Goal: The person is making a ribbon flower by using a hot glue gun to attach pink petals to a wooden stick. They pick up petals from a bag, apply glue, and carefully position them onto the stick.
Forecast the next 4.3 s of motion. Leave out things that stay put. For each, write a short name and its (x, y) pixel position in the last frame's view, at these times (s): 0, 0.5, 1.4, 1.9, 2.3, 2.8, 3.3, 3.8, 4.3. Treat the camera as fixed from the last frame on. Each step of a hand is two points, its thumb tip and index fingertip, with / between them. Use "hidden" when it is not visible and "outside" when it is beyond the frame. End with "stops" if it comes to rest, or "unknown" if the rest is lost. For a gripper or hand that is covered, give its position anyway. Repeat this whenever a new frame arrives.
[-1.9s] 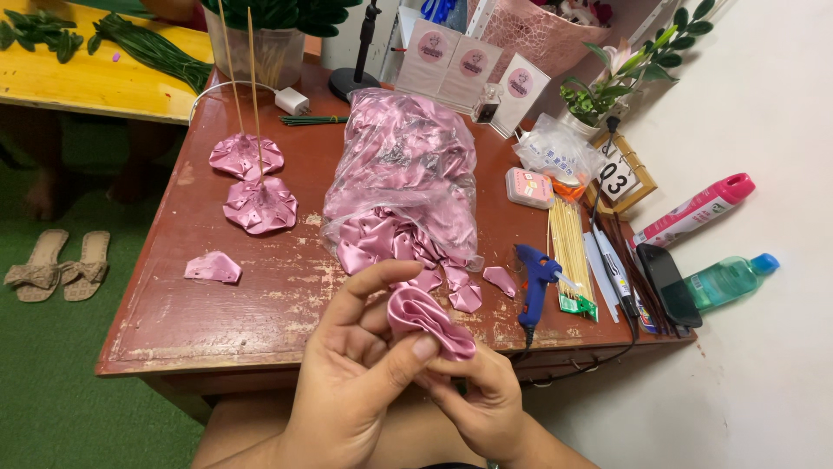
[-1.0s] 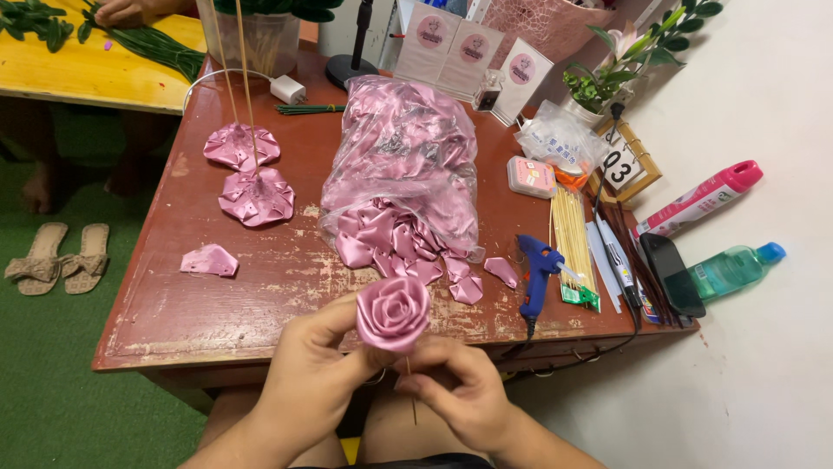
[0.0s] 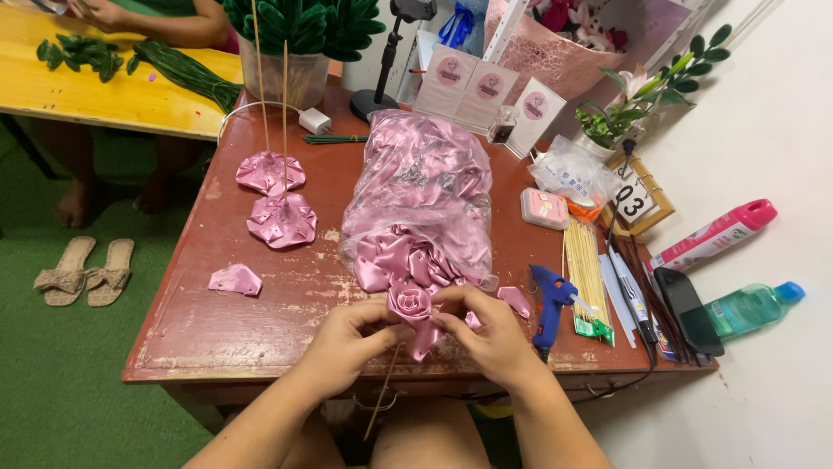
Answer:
pink ribbon rose on a wooden stick: (410, 304) (362, 282) (366, 289) (373, 295) (363, 286) (358, 284) (371, 283) (459, 322) (554, 365)
blue hot glue gun: (551, 300) (551, 300) (479, 335) (473, 327) (464, 348) (508, 329) (539, 296) stops
pink satin petal: (423, 337) (402, 298) (404, 296) (408, 301) (400, 296) (398, 294) (407, 299) (426, 317) (456, 346)
left hand: (411, 332)/(422, 318) (379, 311)/(381, 293) (382, 316)/(387, 304) (386, 320)/(391, 308) (382, 314)/(387, 304) (377, 311)/(380, 298) (387, 314)/(394, 295) (427, 349)/(448, 323) (438, 377)/(438, 297)
right hand: (437, 315)/(431, 300) (546, 323)/(603, 313) (464, 351)/(461, 336) (455, 338)/(455, 324) (443, 361)/(442, 341) (484, 338)/(491, 316) (542, 307)/(575, 298) (440, 386)/(447, 360) (500, 341)/(487, 329)

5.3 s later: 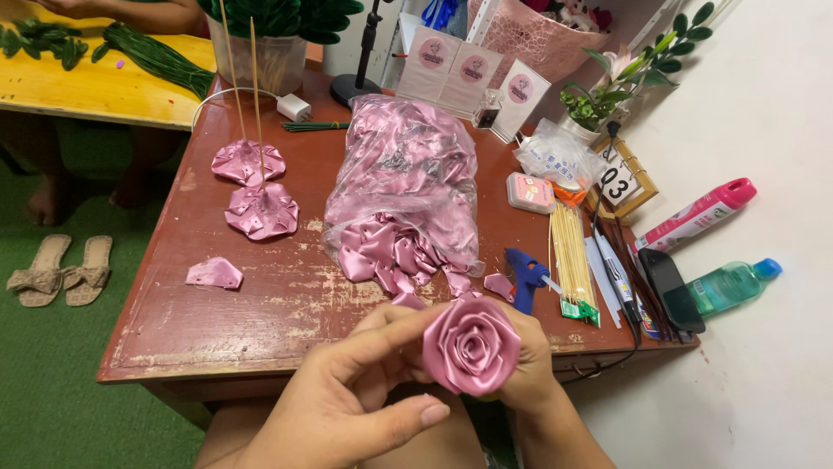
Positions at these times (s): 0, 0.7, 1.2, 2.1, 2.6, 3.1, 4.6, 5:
pink ribbon rose on a wooden stick: (470, 345) (396, 299) (385, 310) (401, 275) (383, 288) (372, 299) (392, 287) (385, 298)
left hand: (439, 412)/(449, 313) (395, 333)/(395, 296) (385, 326)/(383, 267) (361, 312)/(326, 253) (400, 335)/(408, 309) (391, 326)/(400, 309) (384, 326)/(392, 295) (375, 320)/(385, 307)
right hand: (452, 353)/(458, 317) (424, 378)/(415, 374) (410, 384)/(403, 381) (420, 371)/(411, 367) (415, 379)/(403, 380) (401, 392)/(391, 394) (408, 382)/(403, 380) (397, 389)/(396, 388)

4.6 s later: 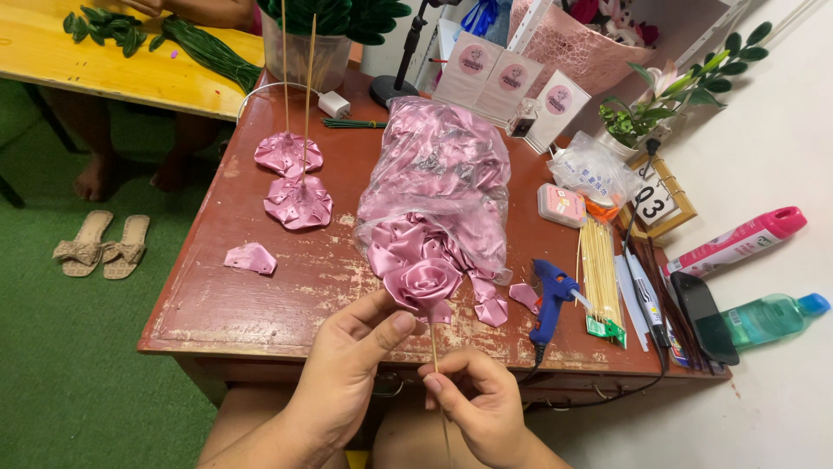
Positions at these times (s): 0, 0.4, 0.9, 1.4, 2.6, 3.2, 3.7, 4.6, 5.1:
pink ribbon rose on a wooden stick: (423, 283) (415, 293) (412, 302) (420, 292) (430, 295) (360, 242) (354, 241) (366, 251) (368, 253)
pink satin petal: (437, 313) (437, 313) (437, 313) (437, 313) (437, 313) (437, 313) (425, 287) (400, 291) (399, 290)
left hand: (414, 319)/(423, 290) (405, 312)/(415, 300) (408, 307)/(413, 292) (415, 312)/(420, 298) (441, 340)/(453, 322) (364, 269)/(375, 280) (358, 270)/(372, 271) (374, 287)/(387, 278) (376, 290)/(387, 275)
right hand: (430, 378)/(426, 376) (420, 383)/(418, 382) (414, 387)/(413, 389) (421, 384)/(419, 381) (433, 377)/(431, 384) (464, 307)/(458, 298) (439, 300)/(442, 291) (557, 316)/(609, 304) (529, 307)/(537, 301)

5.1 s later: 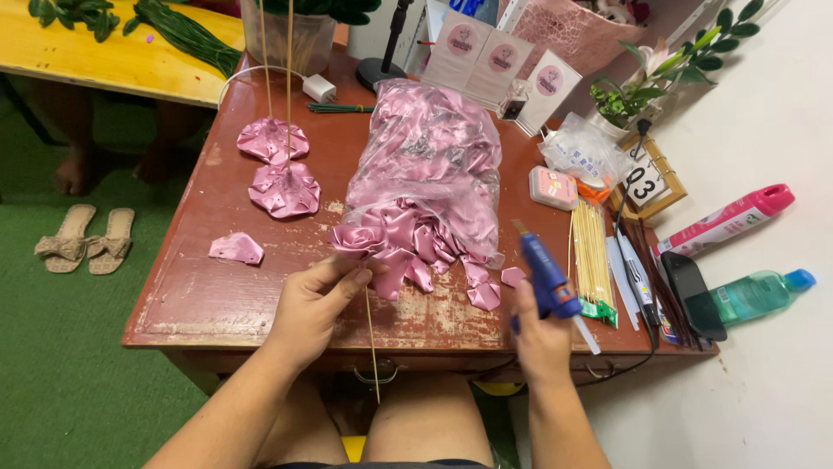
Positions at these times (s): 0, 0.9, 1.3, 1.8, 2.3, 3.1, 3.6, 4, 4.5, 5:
pink ribbon rose on a wooden stick: (358, 240) (361, 246) (354, 240) (348, 237) (345, 234) (450, 241) (542, 280) (521, 318) (498, 333) (470, 273)
blue hot glue gun: (548, 278) (457, 314) (444, 332) (550, 277) (557, 274) stops
pink satin petal: (389, 275) (388, 283) (381, 275) (381, 276) (378, 274) (421, 264) (432, 280) (457, 302) (451, 325) hidden
left hand: (368, 277)/(379, 262) (369, 278)/(383, 267) (366, 277)/(378, 263) (363, 275)/(372, 261) (363, 268)/(371, 262) (411, 283)/(427, 262) (416, 309)/(417, 244) (441, 332)/(457, 276) (450, 353)/(467, 290) (440, 339)/(435, 250)
right hand: (523, 290)/(531, 284) (440, 327)/(443, 313) (429, 343)/(444, 358) (524, 285)/(515, 296) (544, 277)/(565, 273) (445, 324)/(438, 317) (491, 294)/(531, 242) (485, 305)/(512, 266) (481, 314)/(492, 292) (472, 332)/(474, 320)

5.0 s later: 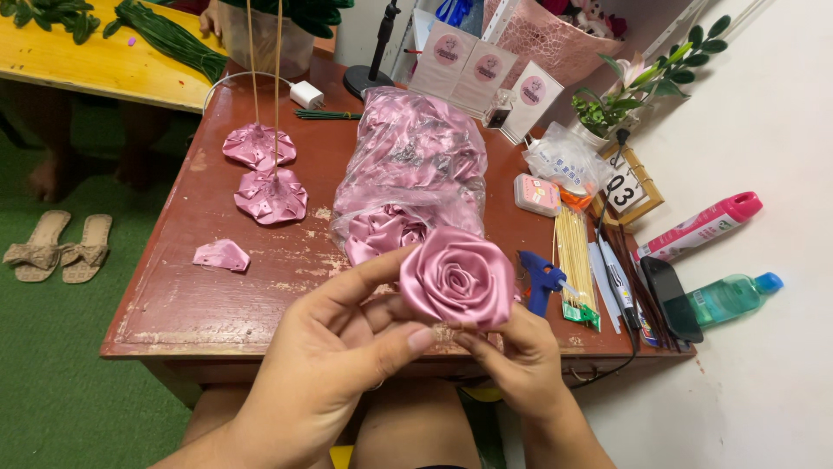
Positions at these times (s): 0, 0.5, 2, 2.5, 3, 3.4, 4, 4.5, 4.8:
pink ribbon rose on a wooden stick: (457, 279) (421, 260) (454, 328) (457, 325) (462, 329) (466, 327) (463, 309) (429, 305) (429, 363)
left hand: (427, 344)/(422, 256) (406, 293)/(401, 243) (447, 341)/(434, 274) (450, 342)/(437, 283) (454, 344)/(444, 290) (458, 343)/(447, 288) (451, 351)/(459, 332) (442, 353)/(445, 330) (443, 401)/(447, 367)
right hand: (459, 337)/(461, 324) (436, 353)/(435, 344) (464, 358)/(478, 308) (470, 343)/(476, 326) (472, 342)/(477, 335) (475, 341)/(481, 333) (484, 344)/(480, 308) (414, 376)/(413, 370) (419, 395)/(420, 397)

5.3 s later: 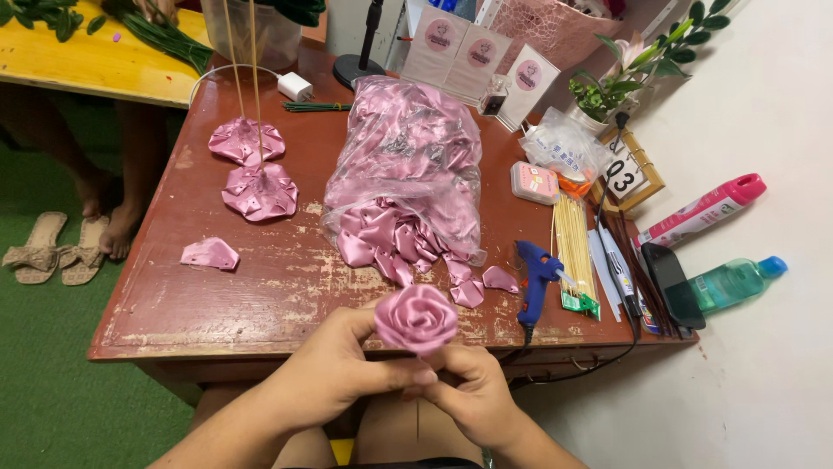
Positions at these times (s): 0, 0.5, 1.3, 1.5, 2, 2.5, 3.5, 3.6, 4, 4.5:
pink ribbon rose on a wooden stick: (416, 319) (376, 310) (376, 246) (377, 253) (348, 251) (345, 249) (361, 260) (359, 259) (356, 256) (350, 253)
blue hot glue gun: (535, 275) (535, 275) (535, 275) (535, 275) (535, 275) (537, 273) (468, 312) (469, 308) (490, 323) (473, 304)
pink satin petal: (394, 268) (393, 270) (418, 278) (420, 280) (392, 276) stops
left hand: (429, 378)/(442, 339) (379, 337)/(393, 328) (391, 293)/(401, 283) (388, 297)/(399, 285) (366, 285)/(380, 277) (363, 284)/(376, 272) (372, 297)/(382, 285) (372, 297)/(383, 286) (370, 294)/(381, 283) (367, 292)/(377, 278)
right hand: (409, 384)/(408, 383) (399, 295)/(407, 274) (414, 301)/(420, 293) (411, 309)/(414, 303) (486, 312)/(499, 295) (532, 295)/(568, 279) (450, 322)/(453, 302) (451, 320)/(454, 300) (465, 337)/(459, 322) (445, 318)/(445, 307)

